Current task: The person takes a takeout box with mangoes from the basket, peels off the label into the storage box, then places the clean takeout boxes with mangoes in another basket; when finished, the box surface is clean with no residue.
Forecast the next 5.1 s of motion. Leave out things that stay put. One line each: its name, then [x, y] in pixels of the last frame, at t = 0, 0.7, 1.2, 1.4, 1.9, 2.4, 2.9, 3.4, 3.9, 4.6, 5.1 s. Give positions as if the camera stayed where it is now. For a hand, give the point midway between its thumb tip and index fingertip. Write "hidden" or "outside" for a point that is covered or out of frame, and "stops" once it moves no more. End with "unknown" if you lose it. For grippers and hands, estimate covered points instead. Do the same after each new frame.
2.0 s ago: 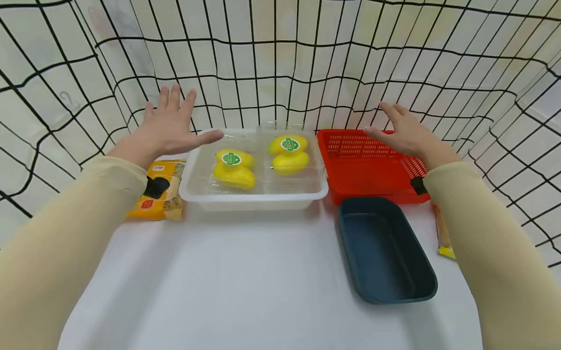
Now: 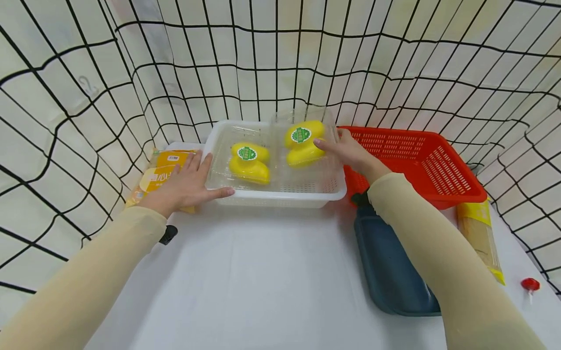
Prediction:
clear plastic takeout box with two mangoes: [304, 146] [301, 148] [303, 144] [305, 153] [282, 235] [287, 264] [288, 263] [288, 264] [290, 267] [292, 270] [288, 271]
round green and white sticker label: [301, 135] [301, 134] [308, 128] [309, 140] [287, 217] [291, 254] [291, 253] [291, 255] stops
right hand: [314, 139] [314, 130] [324, 124] [329, 138] [315, 217] [311, 252] stops

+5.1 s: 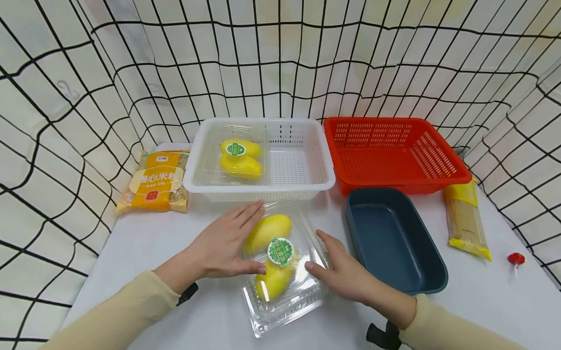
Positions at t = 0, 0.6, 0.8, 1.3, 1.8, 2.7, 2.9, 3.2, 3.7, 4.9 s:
left hand: [256, 236] [250, 241] [250, 242] [252, 244] [253, 248] stops
right hand: [299, 247] [284, 253] [279, 255] [281, 256] [288, 252] [289, 241] [274, 239] [265, 249] [262, 254] [268, 250]

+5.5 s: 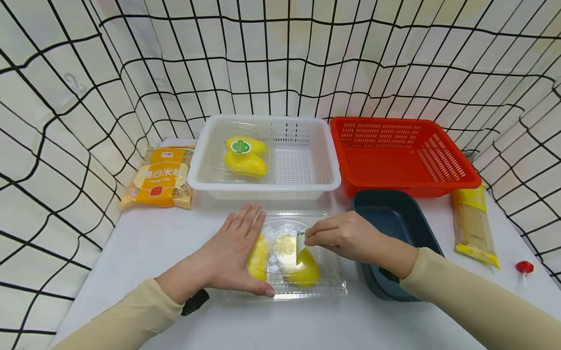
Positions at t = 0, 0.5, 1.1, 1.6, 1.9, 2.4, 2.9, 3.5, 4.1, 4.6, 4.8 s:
round green and white sticker label: [301, 241] [335, 234] [361, 218] [375, 221] [371, 220] stops
right hand: [300, 245] [327, 231] [359, 212] [369, 213] [367, 214] [364, 215] [365, 218] [369, 218] [330, 208] [293, 238] [292, 246]

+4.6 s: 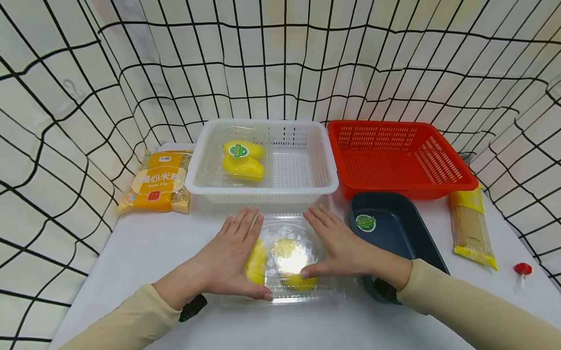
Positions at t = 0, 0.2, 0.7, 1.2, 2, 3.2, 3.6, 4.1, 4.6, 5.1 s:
right hand: [291, 241] [290, 250] [288, 251] [288, 251] [288, 260] [293, 244] [295, 243] [292, 227] [303, 234] [299, 231]

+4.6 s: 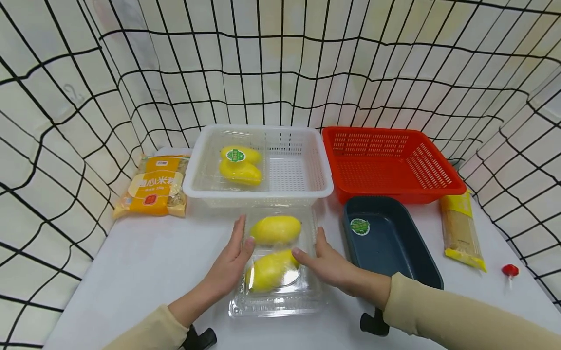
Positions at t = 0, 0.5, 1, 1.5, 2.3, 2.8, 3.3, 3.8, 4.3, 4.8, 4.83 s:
clear plastic takeout box with two mangoes: [277, 258] [276, 256] [276, 255] [282, 254] [290, 255] [296, 235] [363, 133] [382, 142] [377, 154] [368, 157] [368, 157]
left hand: [239, 225] [239, 226] [235, 226] [228, 212] [199, 175] [200, 176] unknown
right hand: [299, 236] [295, 234] [289, 227] [295, 228] [300, 229] [312, 203] [376, 116] [388, 123] [377, 131] [369, 138] [369, 139]

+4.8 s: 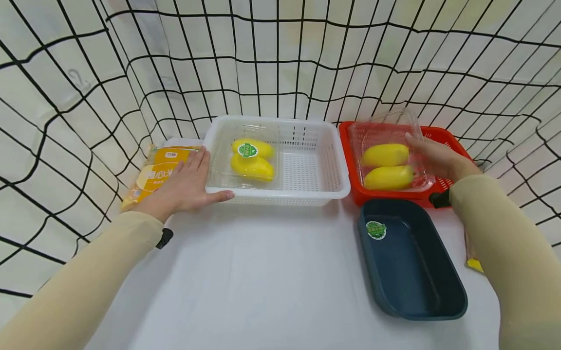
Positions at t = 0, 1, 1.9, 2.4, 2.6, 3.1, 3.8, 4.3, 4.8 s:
right hand: [392, 136] [402, 148] [399, 161] [400, 169] [401, 170] [400, 173] [405, 173] [397, 143] [316, 122]

